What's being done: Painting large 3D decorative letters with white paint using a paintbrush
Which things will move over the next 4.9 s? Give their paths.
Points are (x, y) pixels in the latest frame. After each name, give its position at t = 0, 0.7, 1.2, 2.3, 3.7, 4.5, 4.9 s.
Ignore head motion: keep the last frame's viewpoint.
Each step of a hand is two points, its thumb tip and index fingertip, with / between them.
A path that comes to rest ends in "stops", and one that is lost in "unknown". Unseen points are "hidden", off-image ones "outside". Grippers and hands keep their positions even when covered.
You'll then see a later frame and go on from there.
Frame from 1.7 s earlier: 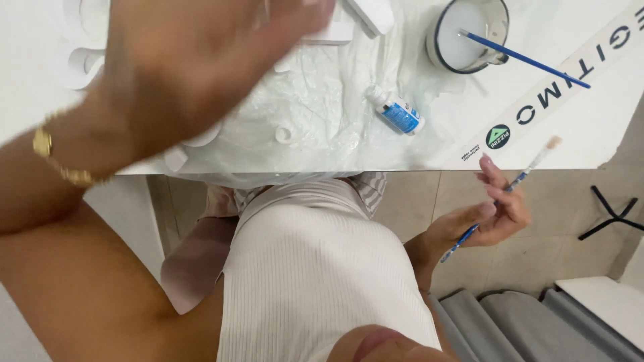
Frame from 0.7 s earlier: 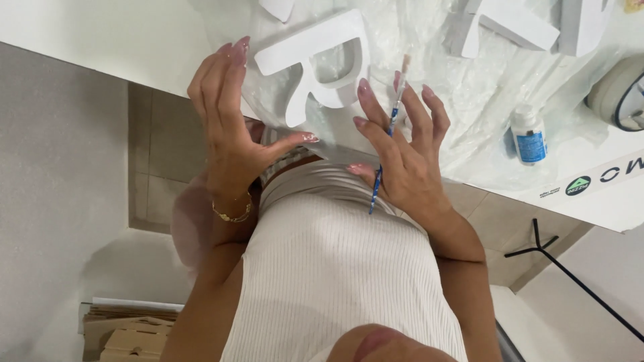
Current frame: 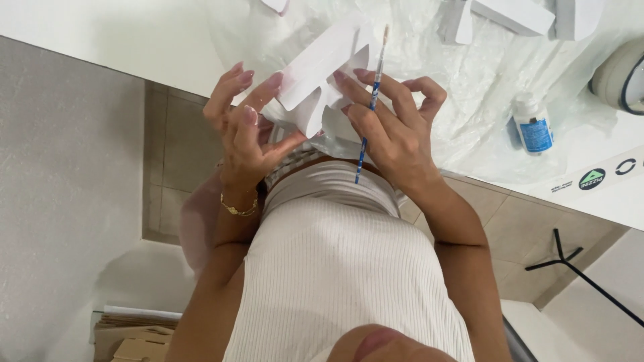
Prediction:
blue paintbrush with white paint stains: (372, 104) (467, 202) (482, 175) (482, 152) (444, 134) (564, 222) (559, 212)
white 3D letter R: (324, 72) (312, 47) (312, 47) (312, 47) (312, 47) (312, 47) (309, 39)
white 3D looped letter g: (275, 5) (275, 5) (275, 5) (275, 5) (345, 119) (436, 108) (436, 108)
small white bottle cap: (414, 110) (414, 110) (414, 110) (414, 110) (417, 119) (548, 180) (539, 173)
left hand: (317, 129)/(253, 108) (282, 155)/(260, 145) (302, 141)/(284, 163) outside (334, 177)/(213, 195) (332, 114)/(251, 50) (291, 101)/(215, 8)
right hand: (353, 91)/(360, 122) (434, 178)/(447, 173) (425, 178)/(446, 164) (447, 149)/(447, 144) (396, 125)/(434, 99) (544, 183)/(559, 194) (538, 177)/(555, 187)

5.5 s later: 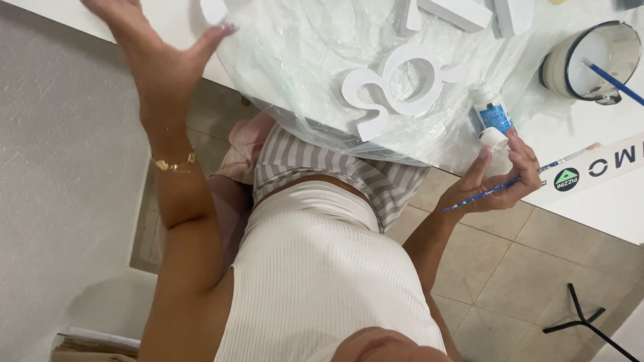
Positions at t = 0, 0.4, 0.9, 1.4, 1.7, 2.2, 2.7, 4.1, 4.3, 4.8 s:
blue paintbrush with white paint stains: (521, 178) (520, 183) (441, 170) (432, 243) (417, 226) (441, 234) (459, 248) (502, 229) (528, 221) (507, 244)
white 3D letter R: (213, 10) outside stops
small white bottle cap: (493, 140) (486, 140) (390, 154) (353, 141) (376, 146) (401, 152) (424, 160) (451, 142) stops
left hand: (235, 23)/outside (260, 13)/outside (386, 146)/(394, 125) (352, 126)/(361, 112) (372, 130)/(381, 122) (399, 149)/(405, 132) (420, 161)/(420, 147) (431, 131)/(448, 131) (440, 139)/(448, 132) (441, 140)/(446, 131)
right hand: (495, 146)/(510, 158) (478, 146)/(501, 164) (372, 157)/(406, 160) (418, 235)/(392, 201) (400, 200)/(383, 188) (432, 205)/(420, 193) (450, 218)/(440, 211) (485, 187)/(477, 183) (501, 190)/(492, 178) (491, 216)/(486, 200)

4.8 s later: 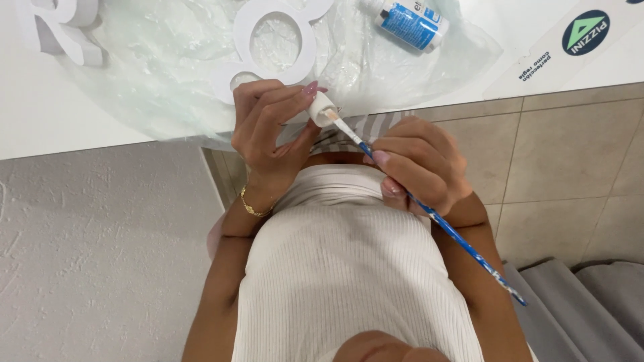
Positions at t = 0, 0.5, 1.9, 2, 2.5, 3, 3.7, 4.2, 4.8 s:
blue paintbrush with white paint stains: (423, 205) (411, 191) (383, 196) (388, 190) (416, 144) (411, 126) outside outside (620, 7)
white 3D looped letter g: (267, 50) (267, 50) (267, 50) (267, 50) (267, 50) (267, 50) (267, 50) (267, 50) (267, 69)
small white bottle cap: (322, 110) (318, 113) (317, 102) (314, 102) (300, 110) (212, 81) (167, 82) stops
left hand: (325, 102)/(312, 95) (326, 108)/(312, 101) (319, 98)/(309, 90) (311, 96)/(304, 90) (307, 104)/(289, 101) (231, 80)/(202, 64) (173, 105)/(136, 95) (303, 140)/(214, 101) (270, 153)/(157, 100)
right hand: (391, 179)/(385, 158) (367, 155)/(362, 147) (355, 150)/(352, 141) (355, 150)/(351, 140) (357, 126)/(346, 117) (390, 117)/(366, 113) outside outside (630, 54)/(622, 21)

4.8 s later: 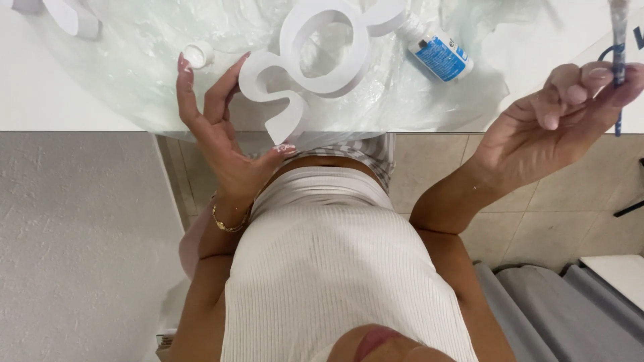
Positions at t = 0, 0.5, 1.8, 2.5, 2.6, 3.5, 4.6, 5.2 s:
blue paintbrush with white paint stains: (619, 60) (515, 105) (462, 123) (497, 127) (493, 121) (405, 124) (432, 114) (413, 112)
white 3D looped letter g: (312, 60) (311, 63) (312, 112) (296, 86) (292, 70) (261, 62) (319, 70) (311, 63)
left hand: (299, 149)/(187, 75) (272, 130)/(216, 70) (268, 100)/(265, 103) (254, 88)/(200, 89) (266, 91)/(220, 85) (221, 109)/(197, 94) (272, 112)/(270, 128) (266, 108)/(269, 123)
right hand: (620, 100)/(620, 72) (537, 115)/(527, 112) (491, 131)/(481, 126) (524, 141)/(524, 131) (521, 137)/(519, 127) (398, 128)/(395, 119) (416, 103)/(405, 97) (390, 95)/(383, 91)

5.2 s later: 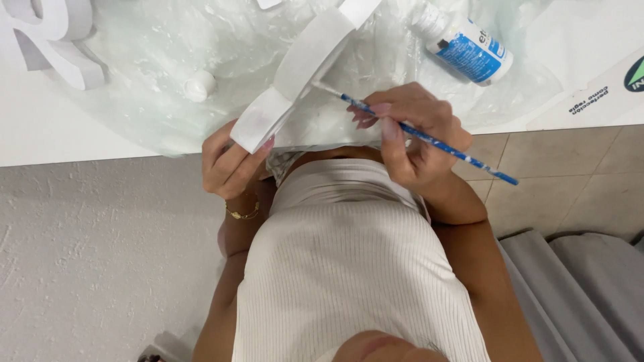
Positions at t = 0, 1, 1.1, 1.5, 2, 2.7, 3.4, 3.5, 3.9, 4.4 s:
blue paintbrush with white paint stains: (415, 133) (416, 131) (420, 118) (429, 116) (425, 132) (385, 136) (556, 97) (539, 86) (578, 177) (526, 201)
white 3D looped letter g: (302, 70) (302, 68) (302, 68) (303, 67) (305, 66) (299, 64) (287, 66) (288, 63) (284, 73) (284, 73)
white paint bottle with blue label: (465, 48) (465, 48) (465, 48) (465, 48) (465, 48) (465, 48) (465, 48) (459, 49) (483, 122) (280, 100)
left hand: (264, 119)/(265, 139) (261, 120)/(268, 140) (259, 119)/(269, 140) (260, 119)/(269, 139) (257, 120)/(270, 140) (267, 126)/(271, 134) (269, 144)/(253, 131) (268, 136)/(260, 128) (309, 191)/(289, 157) (308, 143)/(254, 127)
right hand: (386, 114)/(378, 109) (388, 112)/(380, 106) (391, 106)/(377, 97) (402, 93)/(396, 88) (403, 105)/(401, 99) (374, 124)/(364, 115) (500, 88)/(500, 74) (457, 72)/(479, 91) (469, 136)/(501, 182) (478, 222)/(465, 182)

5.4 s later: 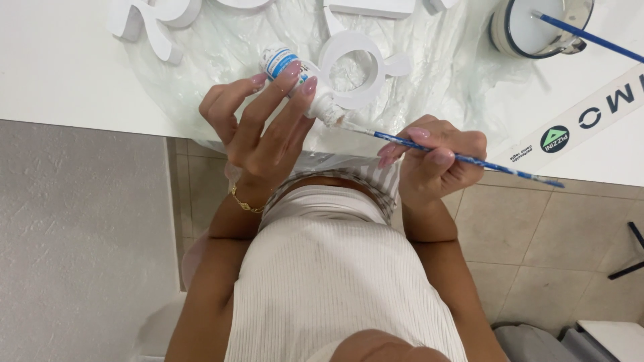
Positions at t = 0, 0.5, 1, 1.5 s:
blue paintbrush with white paint stains: (450, 154) (455, 118) (480, 119) (487, 130)
white paint bottle with blue label: (299, 82) (208, 91) (186, 64) (177, 69)
left hand: (305, 82)/(310, 88) (230, 96)/(185, 81) (202, 65)/(166, 53) (178, 116)/(107, 110)
right hand: (447, 153)/(412, 133) (481, 118)/(449, 113) (513, 126)/(481, 115) (521, 136)/(488, 127)

